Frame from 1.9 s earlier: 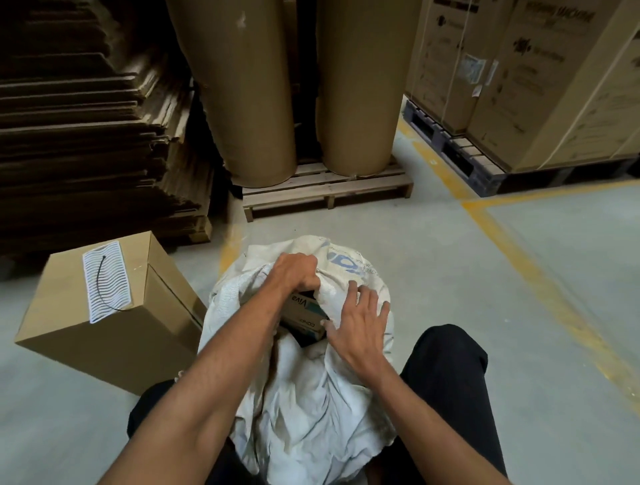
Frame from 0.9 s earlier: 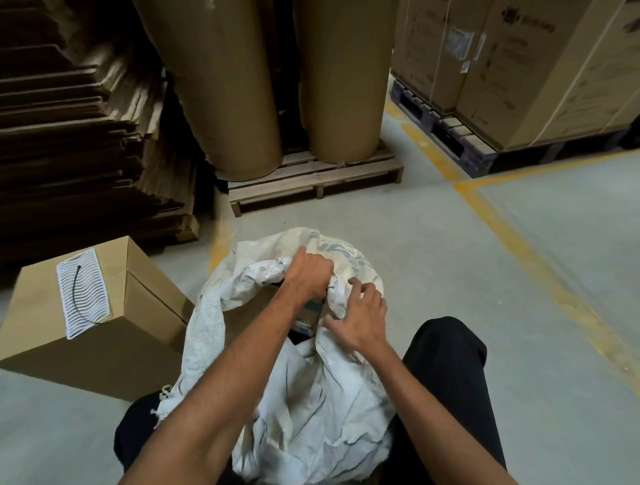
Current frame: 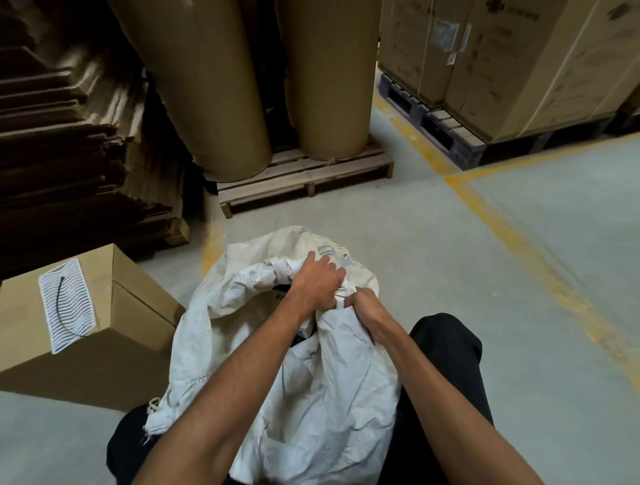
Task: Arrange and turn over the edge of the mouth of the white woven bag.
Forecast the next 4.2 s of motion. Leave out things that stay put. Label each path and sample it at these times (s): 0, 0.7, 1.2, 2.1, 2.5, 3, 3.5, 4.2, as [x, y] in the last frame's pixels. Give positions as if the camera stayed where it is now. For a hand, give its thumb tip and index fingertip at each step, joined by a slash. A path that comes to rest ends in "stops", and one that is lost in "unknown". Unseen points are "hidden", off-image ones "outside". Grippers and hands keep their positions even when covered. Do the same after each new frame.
white woven bag: [290, 358] [282, 345] [287, 359] [275, 358] [272, 354] [274, 360] [278, 362] [278, 353]
left hand: [335, 293]/[334, 276] [286, 287]/[279, 246] [223, 286]/[222, 282] [233, 336]/[196, 327] [192, 282]/[207, 279] [223, 287]/[197, 278] [210, 321]/[209, 316] [214, 330]/[192, 314]
right hand: [344, 306]/[345, 303] [334, 293]/[343, 299] [304, 297]/[324, 264] [268, 230]/[265, 228] [272, 259]/[265, 223] [249, 269]/[244, 268] [237, 276]/[240, 257] [208, 306]/[200, 300]

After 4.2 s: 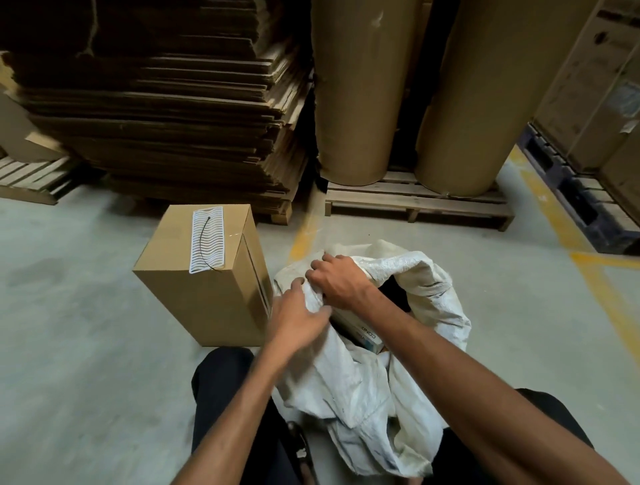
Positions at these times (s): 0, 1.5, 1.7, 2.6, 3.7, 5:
white woven bag: [370, 355] [381, 319] [374, 322] [365, 317] [360, 316] [355, 316]
left hand: [325, 308]/[308, 286] [336, 322]/[347, 291] [335, 314]/[368, 270] [299, 317]/[311, 294] [325, 322]/[333, 317] [329, 339]/[340, 328]
right hand: [322, 285]/[316, 278] [375, 314]/[372, 305] [356, 310]/[350, 288] [367, 329]/[372, 319] [364, 367]/[367, 326] [363, 368]/[371, 324]

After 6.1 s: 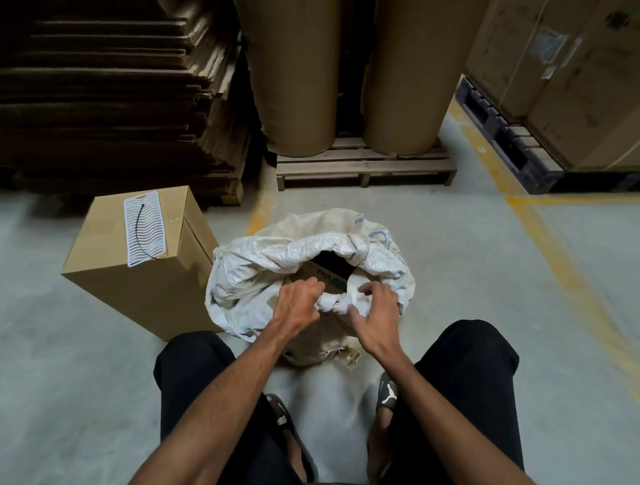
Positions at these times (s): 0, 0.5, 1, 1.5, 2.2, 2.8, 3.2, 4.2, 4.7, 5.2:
white woven bag: [310, 286] [314, 284] [321, 289] [327, 288] [334, 295] [335, 285] [335, 287] [332, 286] [331, 284] [322, 285]
left hand: [303, 317]/[312, 307] [303, 317]/[313, 308] [357, 279]/[367, 245] [356, 256]/[358, 256] [357, 260]/[354, 254] [378, 269]/[390, 250] [371, 278]/[370, 271] [382, 277]/[386, 269] [394, 308]/[412, 282] [346, 338]/[341, 321]
right hand: [351, 308]/[361, 295] [346, 296]/[374, 304] [389, 309]/[391, 303] [406, 326]/[406, 319] [362, 290]/[401, 262] [396, 279]/[395, 274] [363, 300]/[399, 276] [383, 287]/[413, 292] [400, 300]/[396, 296] [382, 298]/[386, 303]

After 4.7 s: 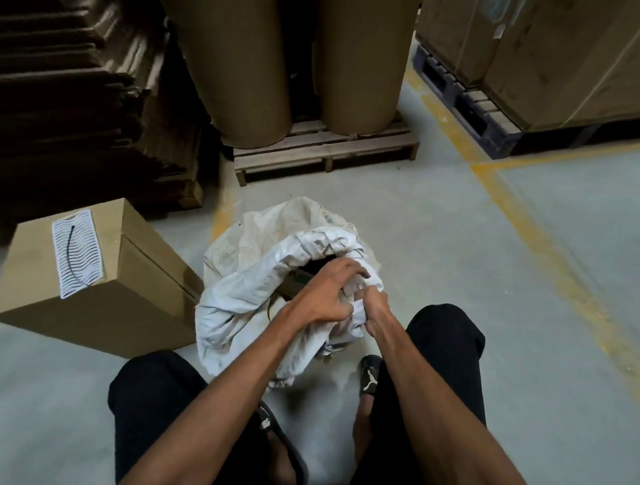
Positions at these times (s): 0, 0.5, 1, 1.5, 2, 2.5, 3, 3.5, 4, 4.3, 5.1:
white woven bag: [285, 288] [278, 289] [272, 291] [281, 293] [273, 292] [277, 293] [279, 292] [273, 293] [274, 293] [278, 290] [282, 295]
left hand: [350, 305]/[367, 275] [309, 341]/[302, 323] [300, 337]/[295, 330] [274, 373]/[277, 350] [264, 365]/[274, 364] [268, 352]/[237, 348] [250, 370]/[267, 339] [257, 355]/[264, 346] [258, 365]/[266, 350] [241, 335]/[213, 300] [245, 259]/[241, 239]
right hand: [359, 294]/[356, 289] [340, 295]/[347, 297] [315, 341]/[309, 318] [307, 349]/[319, 338] [291, 360]/[293, 346] [302, 383]/[295, 360] [307, 386]/[299, 362] [281, 381]/[286, 349] [279, 350]/[277, 332] [299, 378]/[288, 356] [274, 361]/[283, 342]

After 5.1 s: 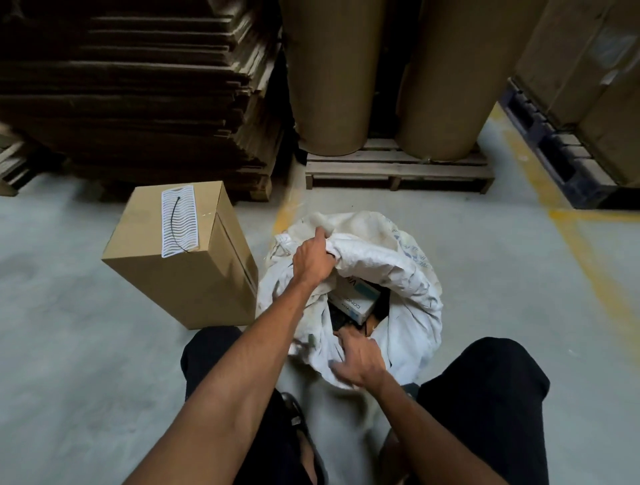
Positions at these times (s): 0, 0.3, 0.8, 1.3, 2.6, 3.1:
white woven bag: [352, 298] [358, 298] [355, 296] [357, 290] [351, 260] [352, 262]
left hand: [325, 257]/[324, 237] [343, 261]/[356, 237] [333, 301]/[277, 278] [308, 291]/[305, 244] [300, 251]/[304, 204] [342, 252]/[345, 226]
right hand: [332, 359]/[341, 344] [377, 294]/[383, 255] [379, 269]/[376, 256] [395, 286]/[382, 239] [418, 237]/[414, 201] [354, 268]/[357, 249]

